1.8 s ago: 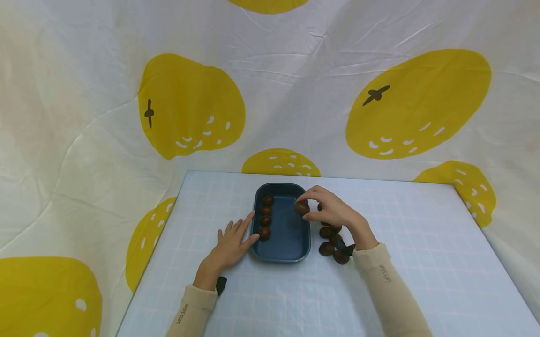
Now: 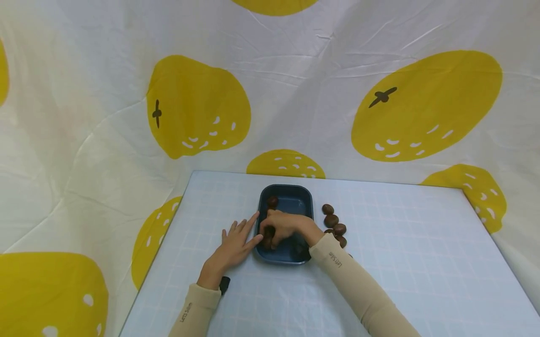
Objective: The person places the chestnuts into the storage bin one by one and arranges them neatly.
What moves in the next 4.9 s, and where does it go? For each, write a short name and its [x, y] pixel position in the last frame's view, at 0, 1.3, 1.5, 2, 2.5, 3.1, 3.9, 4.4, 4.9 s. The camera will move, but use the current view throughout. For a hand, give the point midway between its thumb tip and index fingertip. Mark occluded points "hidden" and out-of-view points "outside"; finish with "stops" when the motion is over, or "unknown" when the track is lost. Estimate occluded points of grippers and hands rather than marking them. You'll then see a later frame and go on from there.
brown chestnut: [345, 260] [345, 260] [345, 260] [345, 260] [345, 260] [345, 259] [349, 252] [338, 235] [306, 219]
right hand: [267, 246] [286, 223] [301, 223] [337, 234] [347, 259] [345, 264] [349, 259] [339, 241] [307, 225]

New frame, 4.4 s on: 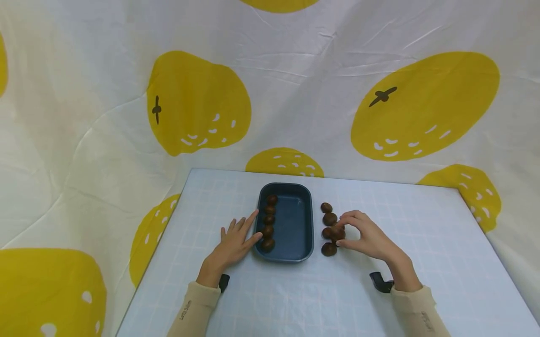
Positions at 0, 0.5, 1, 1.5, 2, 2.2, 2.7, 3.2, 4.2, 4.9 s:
brown chestnut: [337, 233] [306, 217] [272, 214] [271, 230] [269, 240] [270, 241] [272, 246] [279, 252] stops
right hand: [337, 239] [306, 223] [271, 219] [268, 239] [263, 251] [264, 252] [266, 250] [271, 248] [322, 208] [342, 210]

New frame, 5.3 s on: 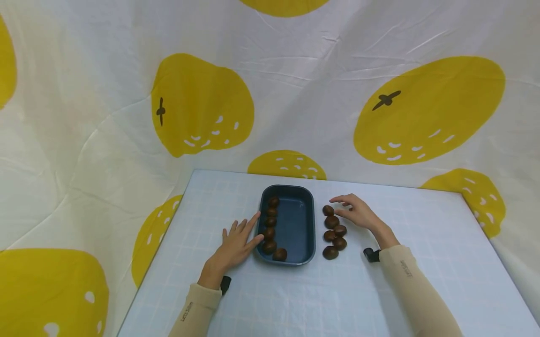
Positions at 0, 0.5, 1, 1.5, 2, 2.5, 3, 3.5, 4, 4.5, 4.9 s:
brown chestnut: [328, 211] [328, 211] [328, 210] [330, 203] [324, 193] [300, 187] [284, 190] [283, 201] stops
right hand: [334, 208] [329, 212] [328, 213] [329, 206] [323, 194] [298, 188] [279, 191] [279, 202] [284, 203] [285, 201] [285, 190]

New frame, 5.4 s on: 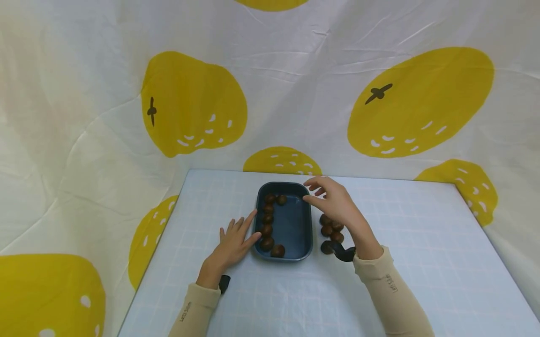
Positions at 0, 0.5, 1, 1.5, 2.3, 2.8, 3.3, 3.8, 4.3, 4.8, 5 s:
brown chestnut: [326, 220] [326, 220] [326, 220] [326, 219] [325, 216] [323, 205] [314, 197] [287, 189] [277, 190] [279, 199] [278, 202]
right hand: [304, 192] [328, 204] [329, 213] [326, 219] [324, 218] [321, 207] [311, 199] [284, 190] [275, 191] [275, 201] [276, 203]

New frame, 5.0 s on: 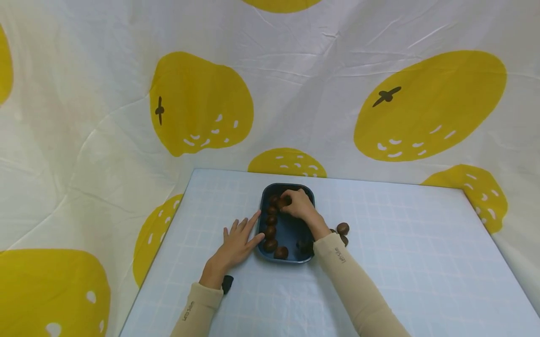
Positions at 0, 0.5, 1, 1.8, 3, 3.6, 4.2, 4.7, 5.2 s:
brown chestnut: [343, 228] [343, 228] [343, 228] [343, 228] [343, 228] [343, 228] [342, 227] [342, 225] [337, 214]
right hand: [280, 204] [282, 207] [280, 197] [309, 190] [347, 227] [345, 231] [345, 230] [345, 228] [338, 217]

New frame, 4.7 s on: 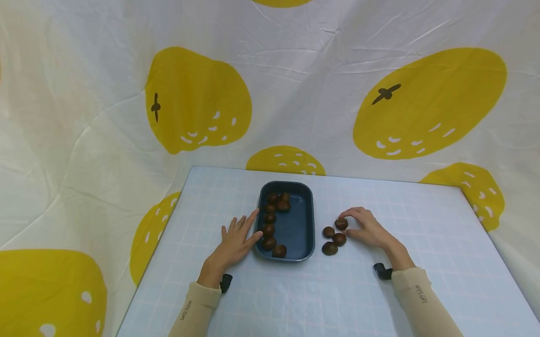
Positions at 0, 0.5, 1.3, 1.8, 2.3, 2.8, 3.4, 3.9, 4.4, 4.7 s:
brown chestnut: [341, 224] [336, 213] [304, 195] [281, 193] [277, 201] [280, 213] [280, 216] stops
right hand: [344, 226] [337, 216] [305, 198] [280, 196] [276, 205] [278, 217] [280, 219] [277, 214] [285, 199] [302, 202]

